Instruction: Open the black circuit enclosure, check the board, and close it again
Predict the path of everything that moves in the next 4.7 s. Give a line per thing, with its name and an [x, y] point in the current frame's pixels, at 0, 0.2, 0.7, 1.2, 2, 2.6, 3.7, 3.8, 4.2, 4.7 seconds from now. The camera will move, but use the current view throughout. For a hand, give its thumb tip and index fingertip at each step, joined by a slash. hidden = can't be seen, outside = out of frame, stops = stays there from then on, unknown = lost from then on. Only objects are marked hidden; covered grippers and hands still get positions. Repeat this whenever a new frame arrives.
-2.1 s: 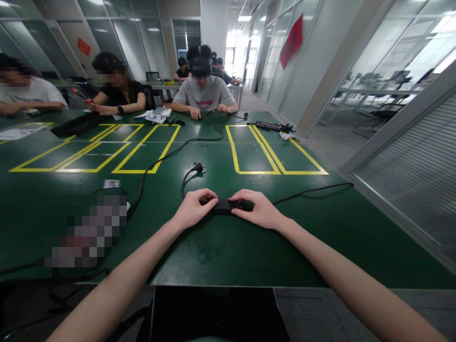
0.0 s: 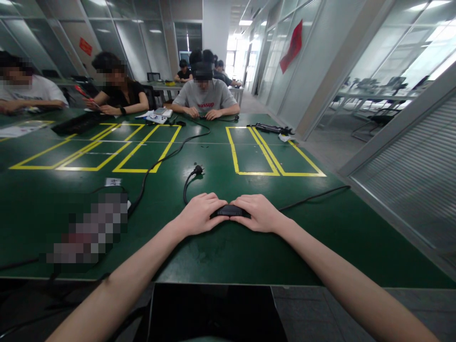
circuit board with attached black power cord: [229, 211] [230, 209] [230, 209] [252, 176] [310, 174] [305, 176] [296, 176] [296, 176] [250, 195] [227, 218]
black enclosure lid: [229, 209] [229, 207] [228, 207] [251, 175] [309, 171] [314, 174] hidden hidden [237, 191] hidden
black enclosure base: [229, 214] [230, 212] [230, 213] [251, 179] [308, 177] [305, 179] [294, 179] [293, 179] [240, 201] [223, 231]
left hand: [228, 217]/[227, 207] [227, 215]/[225, 206] [228, 215]/[223, 208] [223, 206]/[229, 190] [223, 210]/[227, 205] [223, 212]/[227, 207] [224, 212]/[227, 209] [224, 213]/[227, 209] [222, 209]/[227, 203] [227, 232]/[226, 212]
right hand: [229, 218]/[230, 212] [231, 216]/[229, 206] [231, 216]/[230, 207] [254, 182]/[261, 180] [302, 178]/[313, 176] [320, 173]/[319, 174] unknown

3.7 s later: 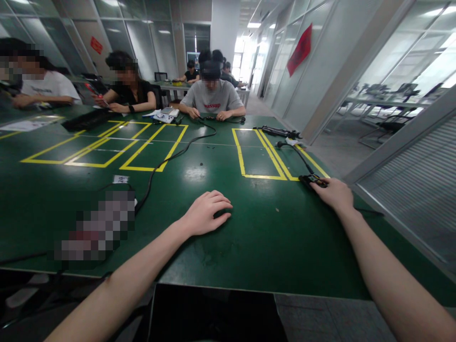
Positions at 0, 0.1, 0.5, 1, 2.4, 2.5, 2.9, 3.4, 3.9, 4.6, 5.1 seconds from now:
circuit board with attached black power cord: [304, 180] [303, 180] [256, 198] [233, 221] [234, 217] [234, 217] [233, 216] [233, 212] [231, 207] [234, 203] [233, 216]
black enclosure lid: hidden hidden [245, 194] hidden [235, 196] stops
black enclosure base: [302, 184] [301, 184] [247, 204] [230, 235] [230, 235] [230, 235] [230, 235] [230, 233] [231, 222] stops
left hand: [230, 215]/[233, 212] [230, 215]/[233, 212] [228, 211]/[233, 205] [233, 235]/[232, 214] [225, 212]/[226, 215] [225, 213]/[225, 216] [223, 213]/[222, 214] [228, 221]/[229, 206] [228, 214]/[229, 198] [220, 201]/[224, 201] [219, 213]/[223, 213]

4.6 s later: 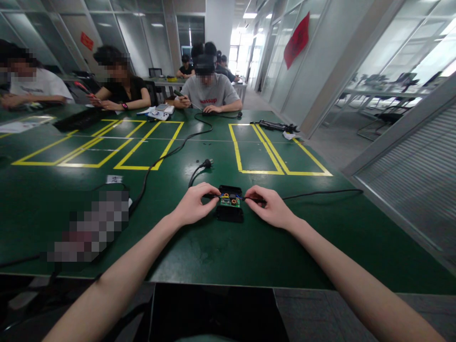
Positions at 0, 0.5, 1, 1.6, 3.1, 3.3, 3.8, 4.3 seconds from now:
circuit board with attached black power cord: [230, 199] [229, 213] [231, 208] [230, 204] stops
black enclosure lid: [230, 189] [230, 189] [230, 189] [230, 189] [230, 193] [231, 193] [231, 196] [228, 203]
left hand: [217, 198]/[220, 198] [216, 210]/[219, 210] [219, 206]/[222, 211] [217, 202]/[218, 207] [215, 194]/[218, 192] [216, 194]/[218, 192] [217, 190]/[220, 194] [218, 202]/[224, 198]
right hand: [246, 200]/[246, 201] [245, 212]/[246, 214] [245, 207]/[244, 209] [239, 211]/[240, 209] [238, 197]/[235, 192] [238, 198]/[235, 193] [239, 200]/[236, 194] [235, 208]/[232, 202]

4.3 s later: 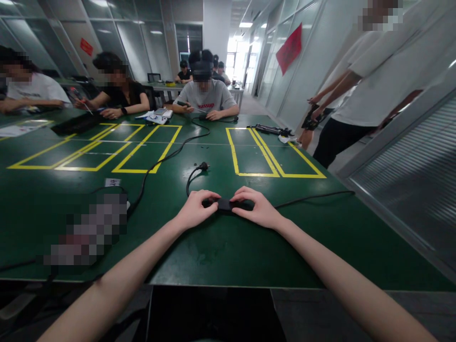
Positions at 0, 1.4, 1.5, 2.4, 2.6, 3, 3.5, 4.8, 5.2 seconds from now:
circuit board with attached black power cord: [224, 207] [229, 212] [230, 212] [235, 216] [241, 198] [302, 167] [305, 174] [296, 176] [225, 210]
black enclosure lid: [224, 204] [229, 210] [230, 211] [234, 214] [240, 196] [301, 165] [305, 172] hidden hidden
black enclosure base: [224, 211] [229, 215] [230, 216] [235, 219] [239, 201] [300, 170] [303, 177] [292, 180] [273, 193]
left hand: [216, 204]/[222, 201] [229, 220]/[226, 210] [229, 218]/[225, 212] [231, 220]/[230, 210] [227, 211]/[235, 192] [225, 215]/[233, 204] [226, 217]/[231, 208] [225, 216]/[229, 211] [226, 218]/[227, 205]
right hand: [232, 210]/[230, 205] [228, 219]/[229, 210] [229, 220]/[229, 210] [235, 221]/[235, 213] [240, 201]/[245, 198] [296, 169]/[302, 169] [302, 175]/[308, 175] [290, 180]/[294, 177] [227, 215]/[223, 207]

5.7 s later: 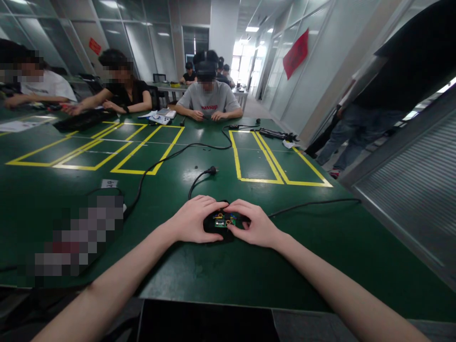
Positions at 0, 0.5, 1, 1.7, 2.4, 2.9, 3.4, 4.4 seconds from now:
circuit board with attached black power cord: [225, 221] [223, 218] [221, 217] [222, 214] [223, 210] [222, 207] [224, 207] [221, 220]
black enclosure base: [222, 236] [223, 240] [223, 240] [223, 240] [225, 226] [224, 221] stops
left hand: [224, 240]/[229, 207] [223, 243]/[228, 206] [194, 151]/[196, 163] [217, 218]/[219, 209] [215, 219]/[221, 203] [210, 207]/[215, 196] [207, 208]/[207, 209] [203, 218]/[206, 217]
right hand: [229, 226]/[221, 215] [226, 220]/[222, 215] [217, 232]/[212, 209] [217, 222]/[214, 208] [223, 216]/[223, 204] [230, 211]/[227, 201] [237, 208]/[237, 209] [236, 218]/[235, 219]

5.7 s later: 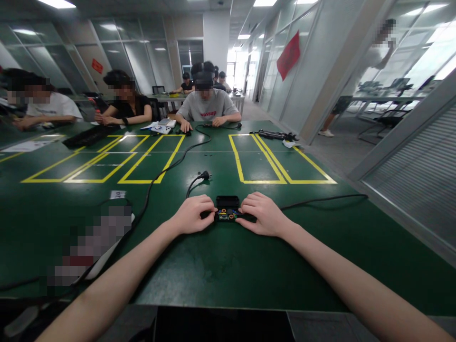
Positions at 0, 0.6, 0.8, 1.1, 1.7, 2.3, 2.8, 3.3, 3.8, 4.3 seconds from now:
black enclosure lid: [227, 201] [229, 203] [229, 203] [229, 203] [229, 203] [228, 206] [229, 212] stops
left hand: [214, 213]/[215, 217] [220, 225]/[222, 206] [219, 227]/[224, 197] [218, 227]/[222, 195] [218, 226]/[220, 199] [217, 224]/[218, 204] [219, 219]/[218, 211] [220, 218]/[220, 213] [224, 221]/[225, 215] [228, 225]/[227, 214]
right hand: [235, 218]/[240, 218] [238, 206]/[232, 202] [238, 206]/[234, 197] [238, 206]/[235, 199] [239, 207]/[236, 201] [239, 209]/[236, 205] [240, 215]/[236, 213] [236, 223]/[235, 215] [235, 222]/[238, 219] [230, 224]/[230, 219]

